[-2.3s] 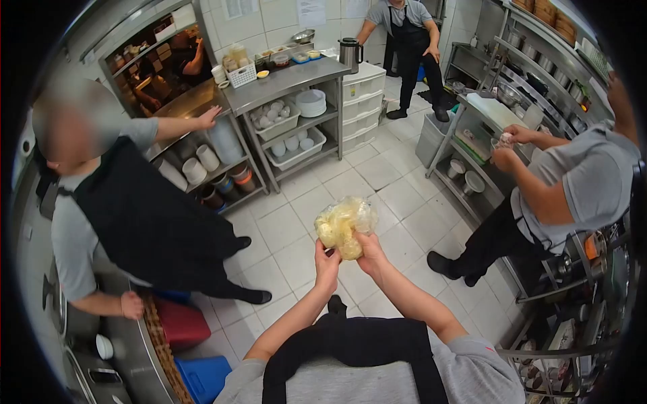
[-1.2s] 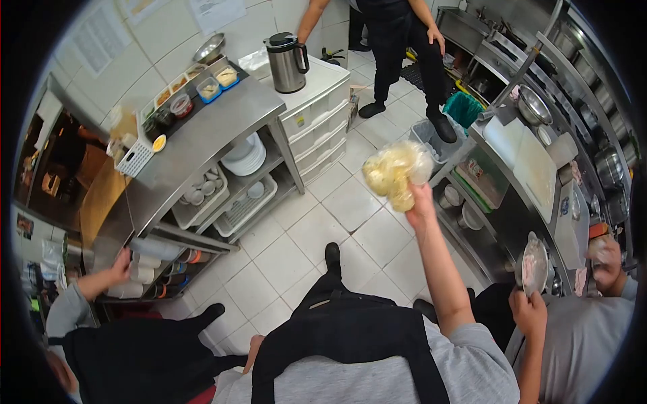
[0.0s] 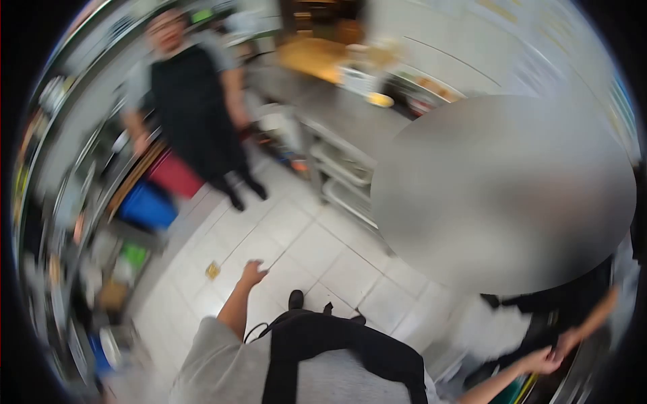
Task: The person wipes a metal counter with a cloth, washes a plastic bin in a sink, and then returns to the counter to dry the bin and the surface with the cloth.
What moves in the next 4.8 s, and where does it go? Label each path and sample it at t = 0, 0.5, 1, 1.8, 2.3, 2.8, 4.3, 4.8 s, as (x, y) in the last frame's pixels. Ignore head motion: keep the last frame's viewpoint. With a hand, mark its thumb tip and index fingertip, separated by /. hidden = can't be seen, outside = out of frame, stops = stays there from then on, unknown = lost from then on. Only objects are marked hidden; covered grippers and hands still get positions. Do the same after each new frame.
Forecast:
pale peach cloth: hidden (80, 232) (80, 232) (80, 232) (80, 232) (80, 231) hidden (89, 209)
salmon pink cloth: hidden (81, 227) (81, 227) (81, 227) (81, 227) (83, 226) hidden (85, 206)
left hand: (268, 272)/(261, 262) (202, 325)/(198, 326) (199, 341)/(201, 345) (158, 337)/(163, 342) (117, 333)/(120, 338) (76, 280)/(76, 279) (69, 235)/(71, 232) (68, 246)/(70, 242)
right hand: (556, 346)/(564, 353) (294, 174)/(298, 153) (259, 239)/(267, 236) (123, 244)/(124, 240) (79, 247)/(79, 241) (74, 241)/(72, 234) (90, 188)/(93, 183) (80, 216)/(80, 211)

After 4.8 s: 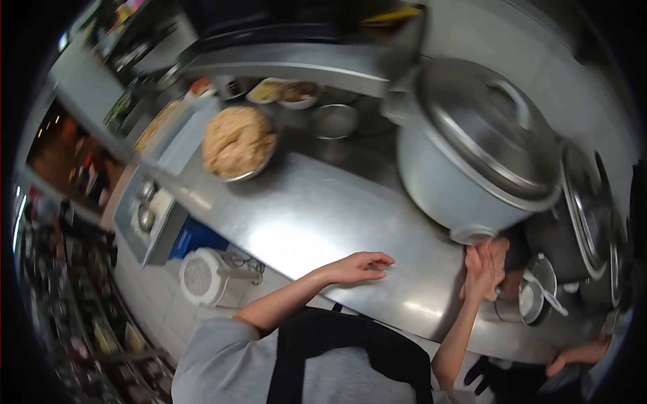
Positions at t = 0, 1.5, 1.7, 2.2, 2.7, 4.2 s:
pale peach cloth: (483, 265) (329, 242) (339, 270) (350, 347) (315, 331) (353, 335)
salmon pink cloth: (492, 258) (469, 345) (477, 308) stops
left hand: (383, 276)/(393, 261) (314, 240)/(333, 222) (314, 260)/(339, 252) (327, 294)/(336, 315) (314, 359)/(332, 360) (327, 358)/(348, 352)
right hand: (473, 261)/(483, 250) (471, 376)/(479, 363) (449, 333)/(447, 323) (357, 389)/(357, 373) (280, 339)/(293, 342) (340, 373)/(345, 360)

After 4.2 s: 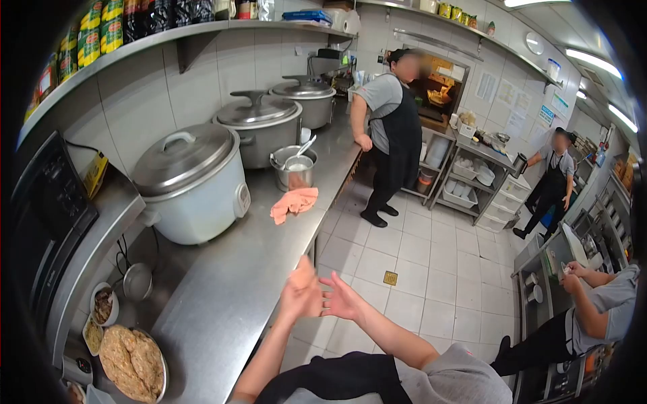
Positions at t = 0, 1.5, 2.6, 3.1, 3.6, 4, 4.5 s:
pale peach cloth: (302, 283) (310, 295) (302, 261) (309, 238) (276, 289) (307, 264) (325, 273)
left hand: (313, 285)/(309, 274) (332, 295)/(323, 297) (315, 240)/(315, 252) (338, 276)/(328, 246) (299, 259)/(325, 249) (305, 264)/(323, 255) (322, 263)/(341, 267)
right hand: (327, 277)/(318, 278) (445, 196)/(444, 177) (416, 235)/(404, 233) (324, 224)/(304, 226) (310, 264)/(288, 265) (321, 261)/(317, 246) (314, 283)/(311, 276)

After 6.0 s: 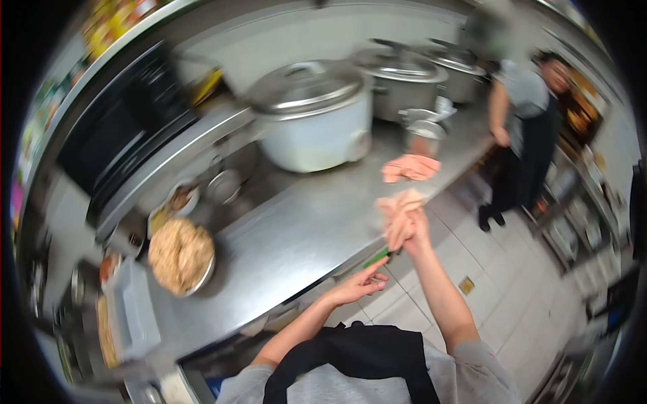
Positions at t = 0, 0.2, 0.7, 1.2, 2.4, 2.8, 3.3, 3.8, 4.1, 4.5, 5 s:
pale peach cloth: (400, 214) (357, 211) (323, 227) (323, 227) (186, 254) (213, 274) (197, 282) (295, 253) (416, 223) (428, 248) (477, 254)
metal bowl heaped with minced meat: (181, 257) (181, 257) (179, 257) (165, 285) (158, 290) (159, 282) (153, 260) stops
left hand: (381, 285)/(383, 260) (305, 288)/(308, 275) (163, 289)/(162, 284) (155, 315)/(153, 308) (164, 331)/(175, 321) (159, 319)/(169, 311) (148, 291)/(161, 287) (149, 294)/(162, 291) (204, 273)/(210, 266) (434, 270)/(439, 250) (423, 181)/(424, 168)
right hand: (405, 211)/(403, 202) (355, 206)/(357, 189) (211, 235)/(209, 232) (198, 264)/(197, 258) (184, 268)/(177, 266) (198, 289)/(195, 284) (185, 293)/(181, 291) (300, 260)/(291, 252) (419, 230)/(422, 223) (442, 250)/(432, 244) (495, 244)/(490, 238)

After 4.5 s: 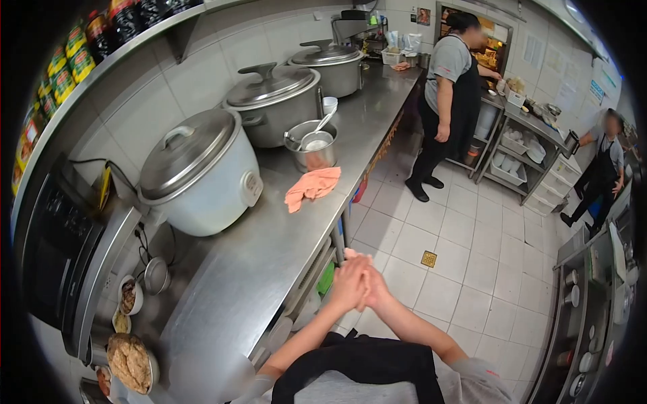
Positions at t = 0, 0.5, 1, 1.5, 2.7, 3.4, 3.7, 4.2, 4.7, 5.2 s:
pale peach cloth: (354, 261) (414, 237) (381, 206) (357, 187) (290, 205) stops
salmon pink cloth: (312, 186) (313, 186) (332, 194) (350, 202) (286, 225) stops
left hand: (366, 282)/(362, 261) (323, 198)/(320, 185) (327, 194)/(325, 186) (354, 197)/(350, 185) (200, 396)/(180, 392) outside outside outside (228, 348)/(220, 337) (347, 288)/(343, 269)
right hand: (365, 260)/(354, 257) (426, 224)/(418, 221) (386, 191)/(376, 190) (344, 178)/(336, 181) (235, 315)/(220, 298) (363, 318)/(366, 304) (410, 342)/(414, 339) (374, 323)/(376, 319) (405, 325)/(407, 320) (447, 331)/(450, 325)

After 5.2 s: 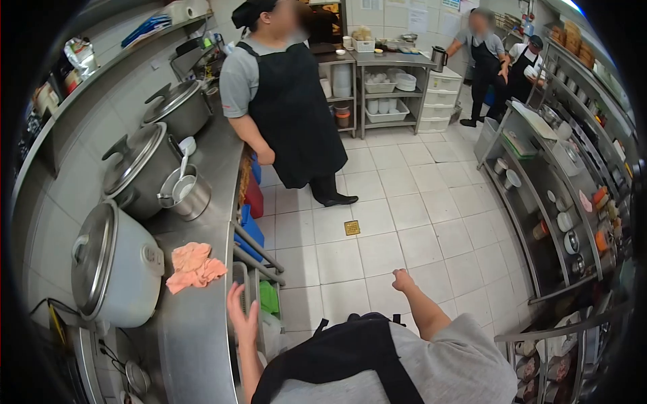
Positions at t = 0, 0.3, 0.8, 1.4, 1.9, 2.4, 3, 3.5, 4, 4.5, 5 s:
left hand: (256, 303)/(244, 289) (327, 259)/(322, 242) (368, 189)/(368, 169) (312, 235)/(307, 238) (326, 376)/(327, 379) outside outside unknown
right hand: (395, 282)/(395, 275) (434, 297)/(438, 300) (461, 268)/(469, 256) (438, 208)/(439, 209) (383, 207)/(381, 206) (209, 256)/(203, 253) (51, 299)/(46, 294) (60, 271)/(53, 264) (151, 309)/(139, 302) outside unknown

